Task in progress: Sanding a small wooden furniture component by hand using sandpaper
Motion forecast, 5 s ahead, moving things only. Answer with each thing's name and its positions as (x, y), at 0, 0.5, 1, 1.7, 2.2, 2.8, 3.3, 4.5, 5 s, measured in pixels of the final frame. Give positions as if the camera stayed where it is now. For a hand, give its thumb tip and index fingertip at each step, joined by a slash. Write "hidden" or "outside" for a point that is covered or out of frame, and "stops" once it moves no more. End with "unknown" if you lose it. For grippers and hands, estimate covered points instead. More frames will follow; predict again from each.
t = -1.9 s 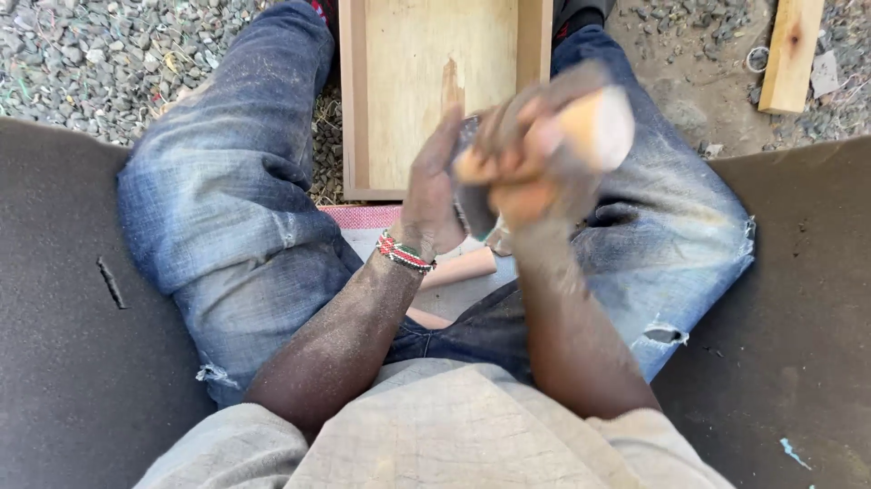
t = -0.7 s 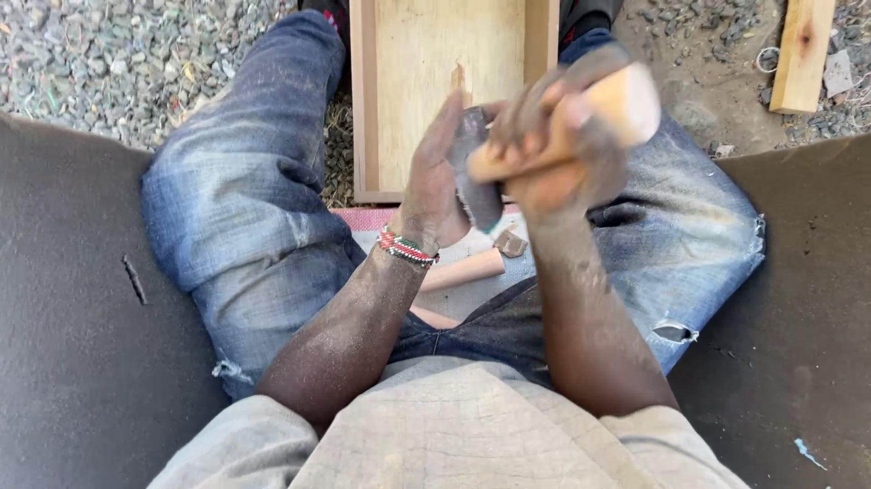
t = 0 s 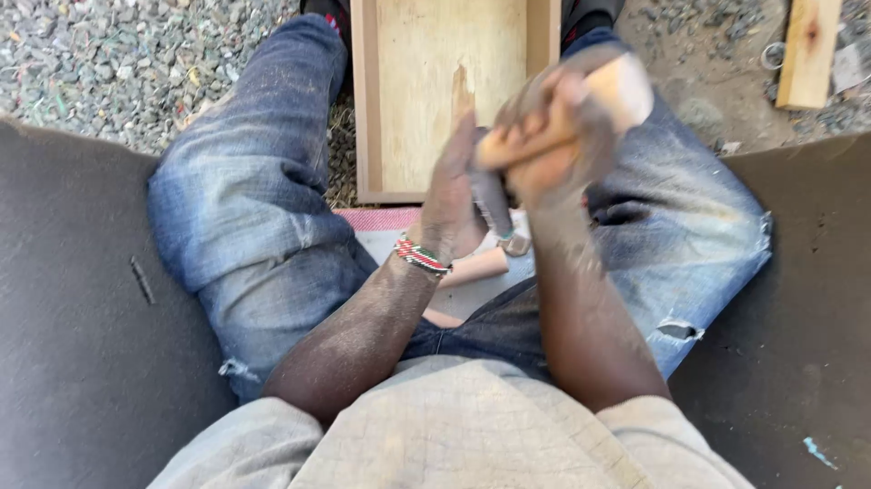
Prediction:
tapered wooden furniture leg: (566, 120) (538, 138) (547, 127) (540, 110) (548, 119) (550, 120) (511, 127) (550, 111) (543, 114)
folded gray sandpaper: (491, 193) (480, 197) (480, 192) (472, 182) (475, 184) (475, 195) (451, 192) (502, 247) (499, 251)
left hand: (459, 114)/(494, 150) (456, 119)/(501, 139) (468, 140)/(480, 124) (453, 112)/(487, 143) (452, 121)/(480, 164) (456, 130)/(487, 144) (427, 118)/(465, 151) (556, 192)/(517, 180) (546, 191)/(516, 186)
right hand: (568, 98)/(550, 91) (541, 101)/(536, 89) (543, 93)/(547, 81) (541, 81)/(537, 78) (556, 82)/(540, 84) (547, 88)/(543, 86) (504, 105)/(503, 93) (592, 50)/(534, 110) (576, 56)/(523, 116)

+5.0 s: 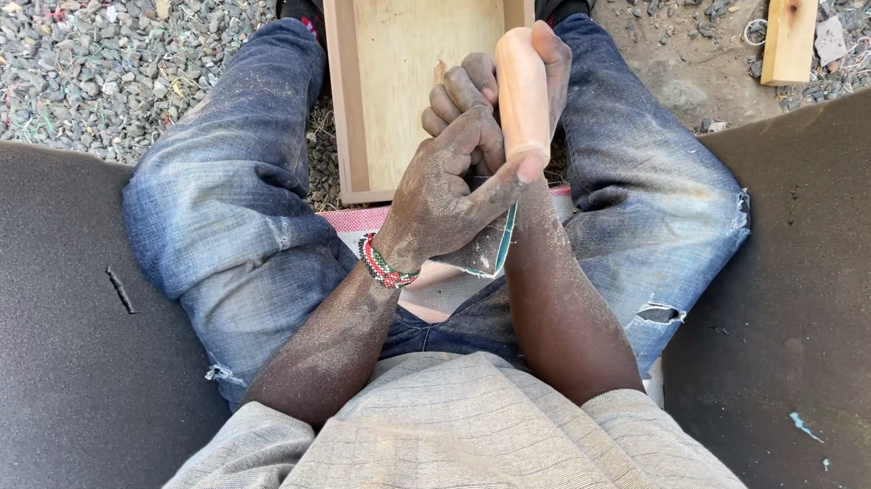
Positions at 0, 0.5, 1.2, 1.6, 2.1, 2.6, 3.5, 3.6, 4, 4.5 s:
tapered wooden furniture leg: (524, 98) (515, 96) (521, 89) (525, 64) (500, 49) (508, 91) (398, 124) (407, 115) (421, 83) (439, 81)
folded gray sandpaper: (485, 238) (483, 233) (473, 231) (456, 184) (438, 174) (414, 196) (362, 128) (371, 125) (383, 109) (388, 102)
left hand: (528, 175)/(498, 171) (525, 156)/(487, 163) (505, 160)/(489, 141) (469, 111)/(442, 102) (465, 98)/(457, 78) (433, 92)/(447, 156) (290, 79)/(387, 69) (282, 86)/(371, 82) (362, 93)/(349, 41) (340, 44)/(382, 5)
right hand: (554, 36)/(503, 101) (544, 41)/(498, 100) (556, 57)/(538, 40) (598, 25)/(552, 32) (502, 64)/(519, 6) (520, 84)/(545, 31) (395, 172)/(386, 73) (395, 163)/(391, 66) (380, 160)/(388, 73) (399, 197)/(436, 26)

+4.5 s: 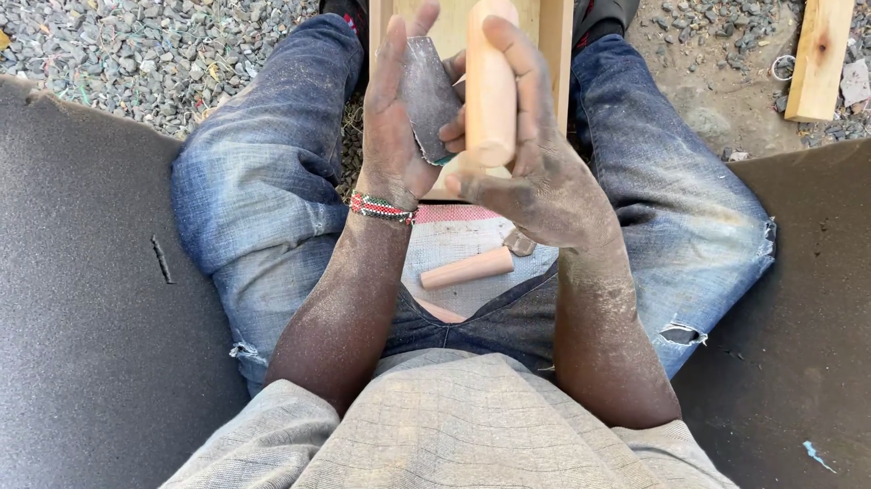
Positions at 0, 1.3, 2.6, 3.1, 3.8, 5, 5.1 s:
tapered wooden furniture leg: (491, 84) (543, 126) (498, 152) (550, 124) (541, 131) (553, 118) (566, 113)
folded gray sandpaper: (429, 102) (470, 147) (463, 168) (489, 176) (472, 165) (481, 157) (484, 160)
left hand: (391, 40)/(434, 8) (453, 80)/(509, 66) (454, 95)/(499, 91) (466, 106)/(509, 102) (444, 100)/(497, 87) (471, 98)/(507, 70) (496, 114)/(505, 67)
right hand: (437, 193)/(495, 32) (545, 85)/(543, 83) (480, 139)/(502, 120) (518, 105)/(539, 99) (569, 101)/(563, 124) (540, 99)/(548, 92) (548, 92)/(558, 86)

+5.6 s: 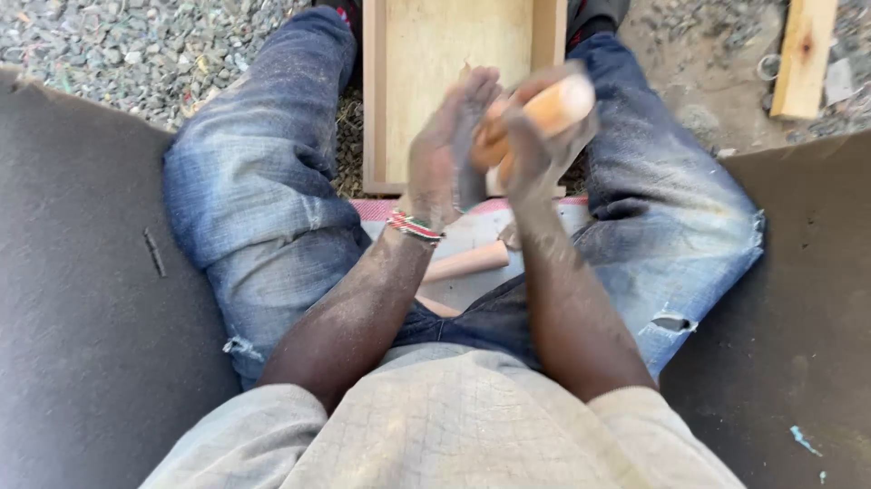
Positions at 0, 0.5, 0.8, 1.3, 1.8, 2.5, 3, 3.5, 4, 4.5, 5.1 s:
tapered wooden furniture leg: (533, 121) (507, 154) (499, 166) (555, 119) (558, 118) (537, 146) (554, 108) (533, 152) (532, 156) (543, 131) (562, 122)
folded gray sandpaper: (470, 160) (456, 153) (450, 177) (483, 180) (486, 173) (471, 167) (487, 179) (467, 188) (471, 184) (483, 180) (488, 177)
left hand: (446, 100)/(478, 71) (436, 91)/(474, 68) (433, 112)/(463, 100) (451, 105)/(488, 99) (452, 107)/(495, 91) (446, 104)/(489, 87) (446, 117)/(485, 102) (433, 118)/(472, 98) (440, 118)/(478, 98) (448, 113)/(485, 92) (456, 114)/(489, 84)
right hand: (499, 115)/(507, 111) (490, 124)/(515, 109) (477, 138)/(500, 140) (578, 84)/(569, 94) (586, 82)/(574, 95) (548, 99)/(551, 101) (535, 90)/(556, 83) (513, 131)/(530, 110) (515, 137)/(531, 118) (521, 121)/(538, 106) (543, 116)/(559, 99)

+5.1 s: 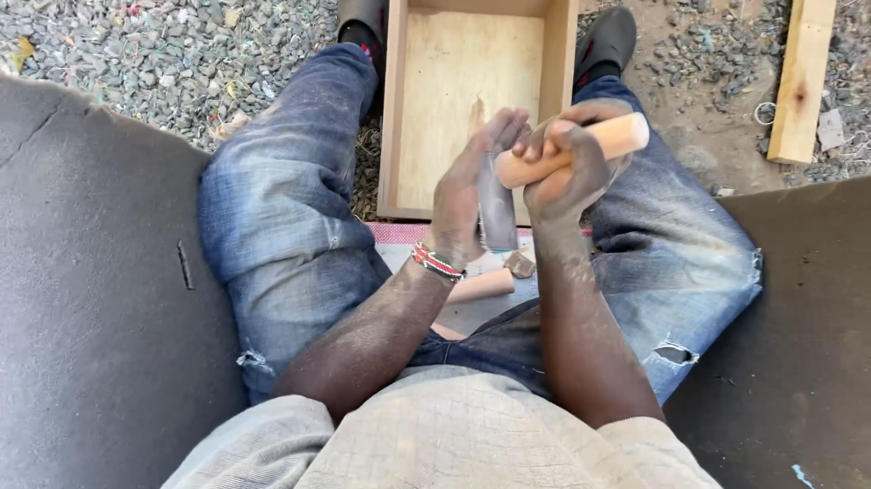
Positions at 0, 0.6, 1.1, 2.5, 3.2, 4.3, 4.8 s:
tapered wooden furniture leg: (572, 151) (575, 157) (543, 182) (574, 139) (531, 195) (580, 153) (550, 176)
folded gray sandpaper: (497, 198) (496, 206) (475, 196) (506, 197) (476, 190) (497, 193) (487, 205)
left hand: (470, 138)/(502, 112) (501, 143)/(531, 116) (481, 131)/(526, 106) (481, 135)/(519, 116) (464, 129)/(493, 100) (501, 126)/(537, 104) (484, 139)/(518, 115)
right hand: (554, 144)/(569, 129) (566, 136)/(558, 141) (543, 161)/(545, 153) (561, 135)/(563, 117) (504, 181)/(516, 165) (587, 129)/(591, 135) (570, 141)/(570, 143)

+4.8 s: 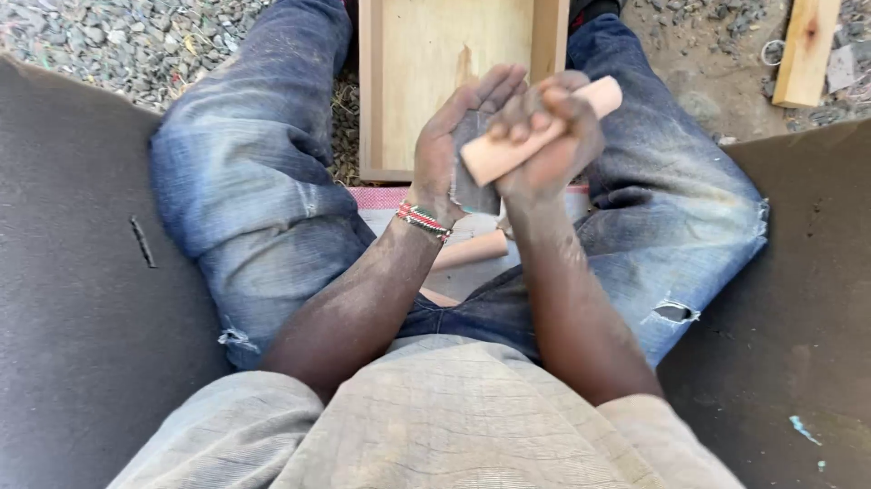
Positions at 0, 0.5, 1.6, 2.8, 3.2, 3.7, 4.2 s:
tapered wooden furniture leg: (540, 130) (556, 115) (558, 115) (535, 138) (523, 130) (597, 103) (567, 108)
folded gray sandpaper: (474, 166) (483, 167) (475, 163) (463, 156) (461, 163) (458, 140) (478, 196)
left hand: (468, 91)/(504, 62) (463, 94)/(499, 67) (456, 85)/(495, 51) (454, 80)/(498, 48) (445, 82)/(483, 53) (457, 61)/(485, 42) (545, 139)/(511, 141)
right hand: (562, 89)/(561, 91) (548, 90)/(552, 83) (546, 93)/(545, 84) (525, 118)/(532, 101) (515, 114)/(514, 96) (648, 58)/(627, 62) (640, 68)/(586, 85)

